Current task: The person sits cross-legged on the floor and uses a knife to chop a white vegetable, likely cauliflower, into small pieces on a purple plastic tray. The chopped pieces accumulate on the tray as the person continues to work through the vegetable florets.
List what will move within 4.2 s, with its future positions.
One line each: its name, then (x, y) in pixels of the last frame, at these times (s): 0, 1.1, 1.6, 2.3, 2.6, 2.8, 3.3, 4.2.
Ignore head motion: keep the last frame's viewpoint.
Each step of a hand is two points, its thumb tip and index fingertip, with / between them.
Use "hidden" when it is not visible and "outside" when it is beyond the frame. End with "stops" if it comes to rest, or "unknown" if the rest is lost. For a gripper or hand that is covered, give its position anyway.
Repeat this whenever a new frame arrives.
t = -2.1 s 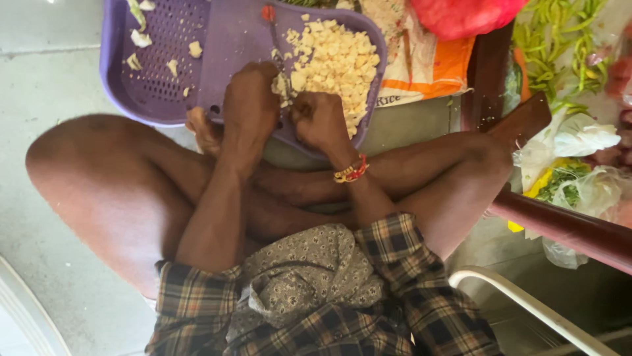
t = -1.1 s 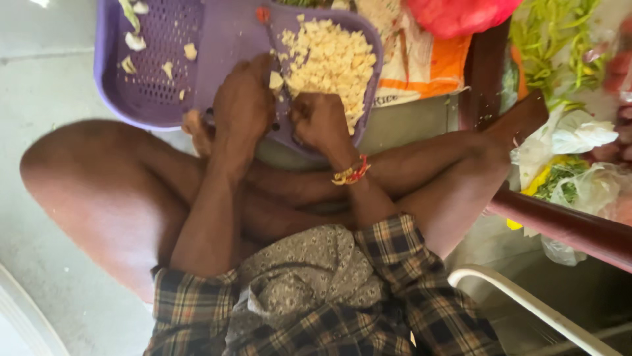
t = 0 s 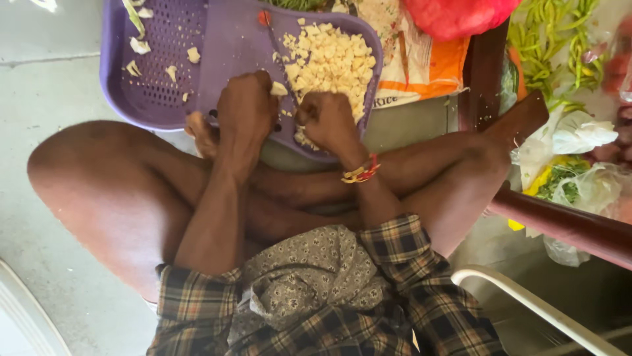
cauliflower floret piece: (278, 89) (280, 87) (281, 87) (276, 86) (281, 85) (279, 82) (273, 73) (284, 88)
left hand: (273, 95)/(265, 93) (266, 90)/(273, 84) (266, 88)/(271, 86) (270, 89)/(278, 78) (270, 87)/(272, 65) (274, 83)/(271, 66) (261, 85)/(269, 64) (286, 99)/(283, 72)

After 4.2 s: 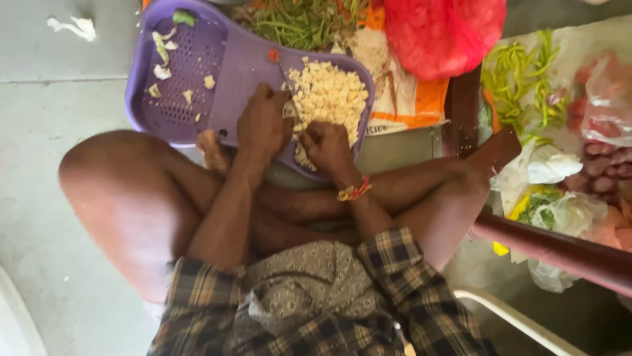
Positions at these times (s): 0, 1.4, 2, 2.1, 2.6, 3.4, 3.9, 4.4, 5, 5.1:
thin knife with red pivot tip: (291, 101) (293, 92) (284, 94) (281, 97) (306, 91) (318, 86) (335, 85) (346, 87) (298, 84) (287, 91)
left hand: (290, 119)/(287, 96) (280, 103)/(287, 97) (276, 102)/(281, 96) (275, 102)/(278, 97) (273, 122)/(260, 90) (293, 113)/(290, 85) (311, 120)/(295, 85) (312, 111)/(318, 91) (274, 131)/(273, 137) (257, 135)/(264, 137)
right hand: (300, 131)/(307, 133) (308, 125)/(311, 129) (297, 128)/(298, 127) (295, 131)/(296, 130) (322, 116)/(328, 116) (331, 111)/(333, 112) (336, 109)/(336, 107) (337, 111)/(338, 110) (369, 112)/(370, 103) (375, 101)/(376, 92)

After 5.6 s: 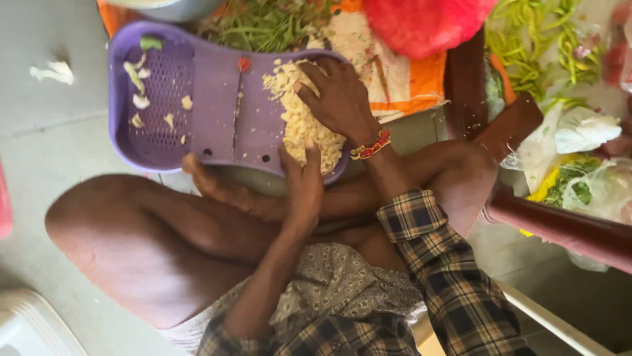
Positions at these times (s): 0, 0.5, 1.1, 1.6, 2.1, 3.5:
heap of chopped cauliflower: (304, 114) (299, 108) (308, 109) (291, 86) outside hidden
left hand: (311, 146)/(284, 144) (294, 126)/(280, 127) (289, 118)/(293, 111) (272, 94)/(275, 88) outside (338, 165)/(317, 151)
right hand: (301, 88)/(304, 66) (284, 107)/(295, 80) (296, 110)/(301, 101) (282, 86)/(284, 80) unknown

